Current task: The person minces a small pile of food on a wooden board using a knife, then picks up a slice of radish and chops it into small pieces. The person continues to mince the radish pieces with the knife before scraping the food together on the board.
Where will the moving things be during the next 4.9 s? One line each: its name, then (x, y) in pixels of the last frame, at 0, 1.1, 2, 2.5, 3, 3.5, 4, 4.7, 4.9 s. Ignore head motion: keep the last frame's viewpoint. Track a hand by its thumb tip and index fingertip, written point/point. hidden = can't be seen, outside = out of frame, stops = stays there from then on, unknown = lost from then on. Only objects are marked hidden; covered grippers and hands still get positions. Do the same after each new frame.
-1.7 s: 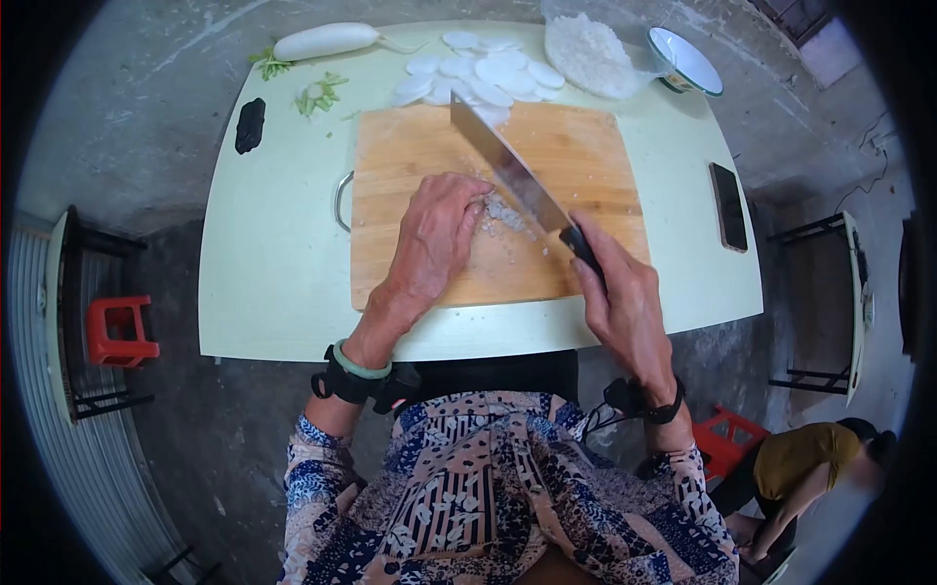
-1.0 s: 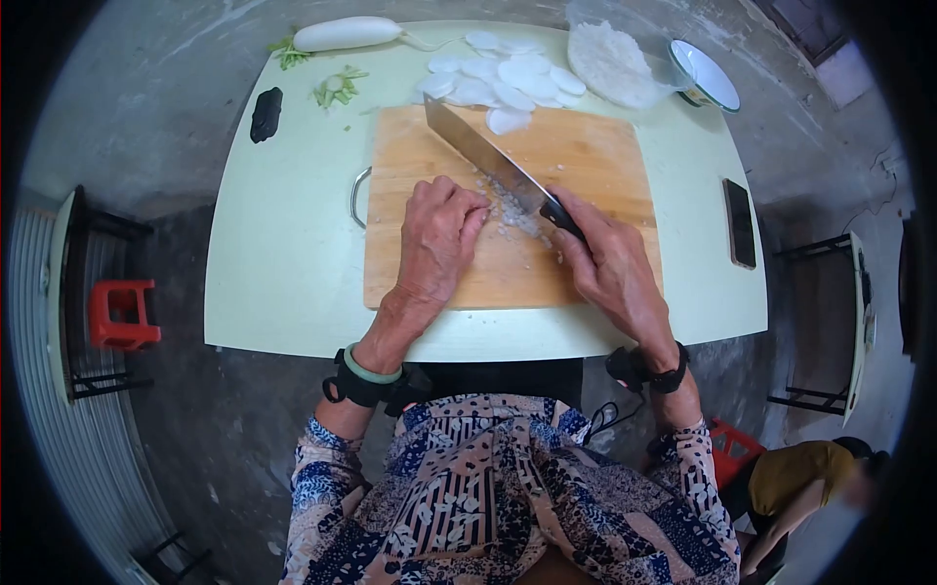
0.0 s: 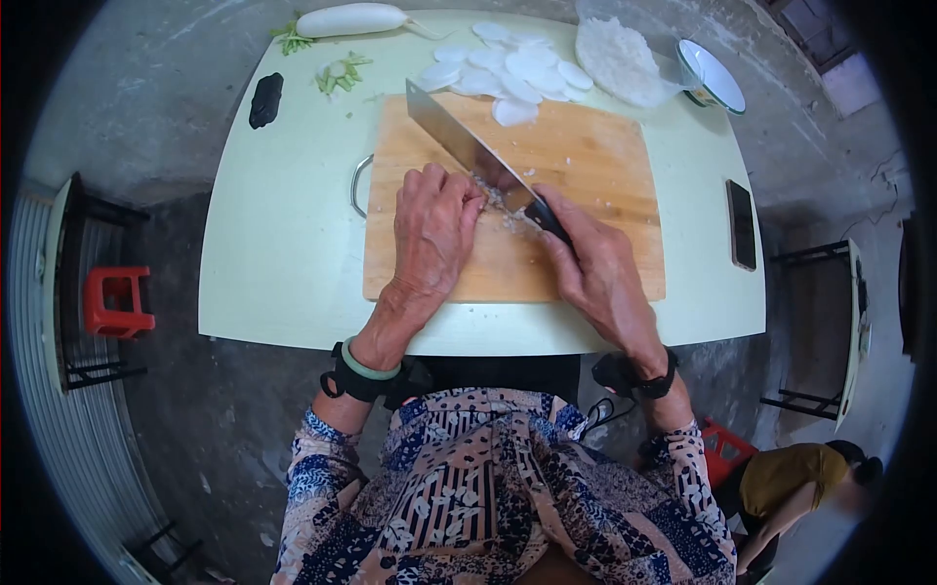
steel cleaver with black handle: (486, 164) (506, 174) (532, 170) (498, 162) (488, 175) (502, 178) (556, 188) (507, 186) (508, 171)
left hand: (472, 204)/(468, 199) (487, 210)/(489, 197) (468, 203)/(471, 191) (462, 200)/(463, 192) (450, 188)/(452, 174) (445, 181)/(446, 170) (447, 193)/(453, 162) (478, 213)/(472, 196) (472, 205)/(465, 199)
right hand: (548, 239)/(542, 186) (564, 251)/(564, 202) (590, 243)/(587, 193) (562, 235)/(552, 185) (550, 250)/(545, 197) (564, 261)/(558, 207) (601, 283)/(599, 234) (566, 269)/(566, 214) (565, 265)/(566, 206)

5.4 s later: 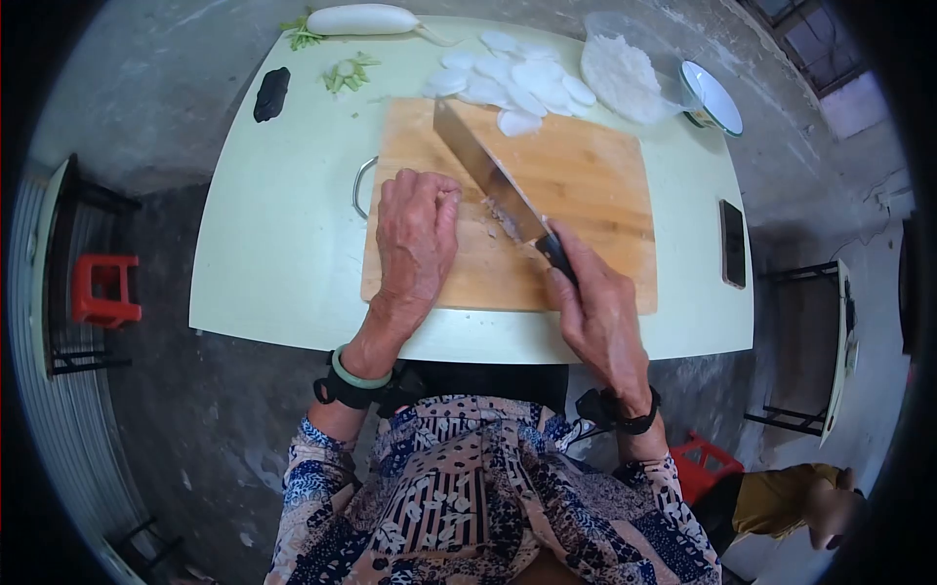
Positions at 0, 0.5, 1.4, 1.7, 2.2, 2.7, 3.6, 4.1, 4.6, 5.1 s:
steel cleaver with black handle: (502, 190) (501, 154) (486, 188) (481, 190) (516, 178) (516, 172) (502, 149) (509, 180) (508, 198) (526, 169)
left hand: (454, 199)/(449, 193) (493, 237)/(480, 220) (432, 177)/(431, 181) (435, 178)/(433, 180) (455, 189)/(451, 191) (463, 200)/(458, 195) (466, 204)/(464, 198) (463, 198)/(460, 192) (469, 200)/(462, 196) (505, 232)/(502, 221)
right hand: (554, 273)/(552, 221) (564, 221)/(553, 178) (545, 270)/(541, 216) (542, 265)/(537, 214) (574, 253)/(566, 203) (570, 244)/(565, 197) (570, 215)/(561, 173) (580, 248)/(571, 203) (581, 266)/(572, 221) (588, 239)/(583, 193)

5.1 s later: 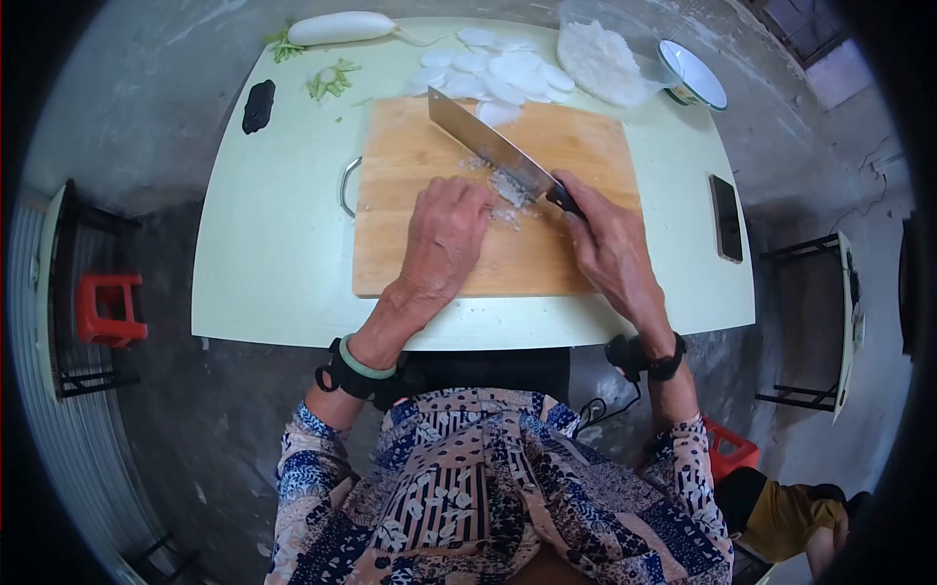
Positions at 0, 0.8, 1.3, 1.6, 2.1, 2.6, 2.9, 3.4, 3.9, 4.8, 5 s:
steel cleaver with black handle: (505, 155) (474, 204) (502, 173) (486, 177) (504, 161) (492, 162) (491, 161) (467, 186) (490, 171) (510, 152) (531, 147)
left hand: (491, 220)/(486, 209) (433, 187)/(429, 185) (459, 202)/(461, 194) (452, 207)/(453, 199) (453, 210)/(455, 202) (455, 209)/(457, 205) (449, 207)/(454, 202) (419, 193)/(422, 184) (438, 199)/(442, 182) (463, 219)/(467, 208) (472, 213)/(467, 176)
right hand: (574, 219)/(563, 173) (553, 272)/(534, 225) (564, 243)/(558, 193) (554, 247)/(543, 195) (566, 228)/(559, 181) (559, 229)/(552, 179) (557, 227)/(550, 178) (552, 265)/(533, 212) (560, 244)/(552, 192) (568, 229)/(566, 178) (584, 227)/(583, 178)

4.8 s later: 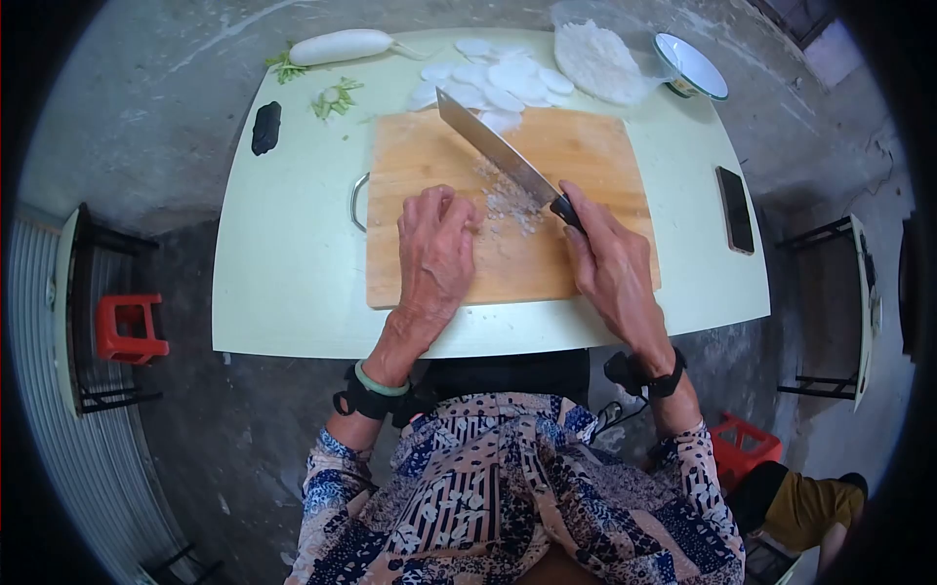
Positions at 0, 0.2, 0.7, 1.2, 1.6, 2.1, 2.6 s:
steel cleaver with black handle: (509, 161) (530, 154) (542, 166) (555, 195) (512, 129) (579, 94) (552, 195)
left hand: (470, 229)/(472, 218) (477, 222)/(470, 187) (557, 266)/(552, 200) (441, 151)/(470, 127) (397, 131)/(512, 132) (498, 181)/(512, 168) (475, 210)/(480, 173)
right hand: (572, 234)/(566, 183) (587, 230)/(584, 182) (593, 248)/(578, 215) (619, 278)/(605, 243) (583, 210)/(576, 177) (621, 176)/(620, 152) (607, 259)/(607, 224)

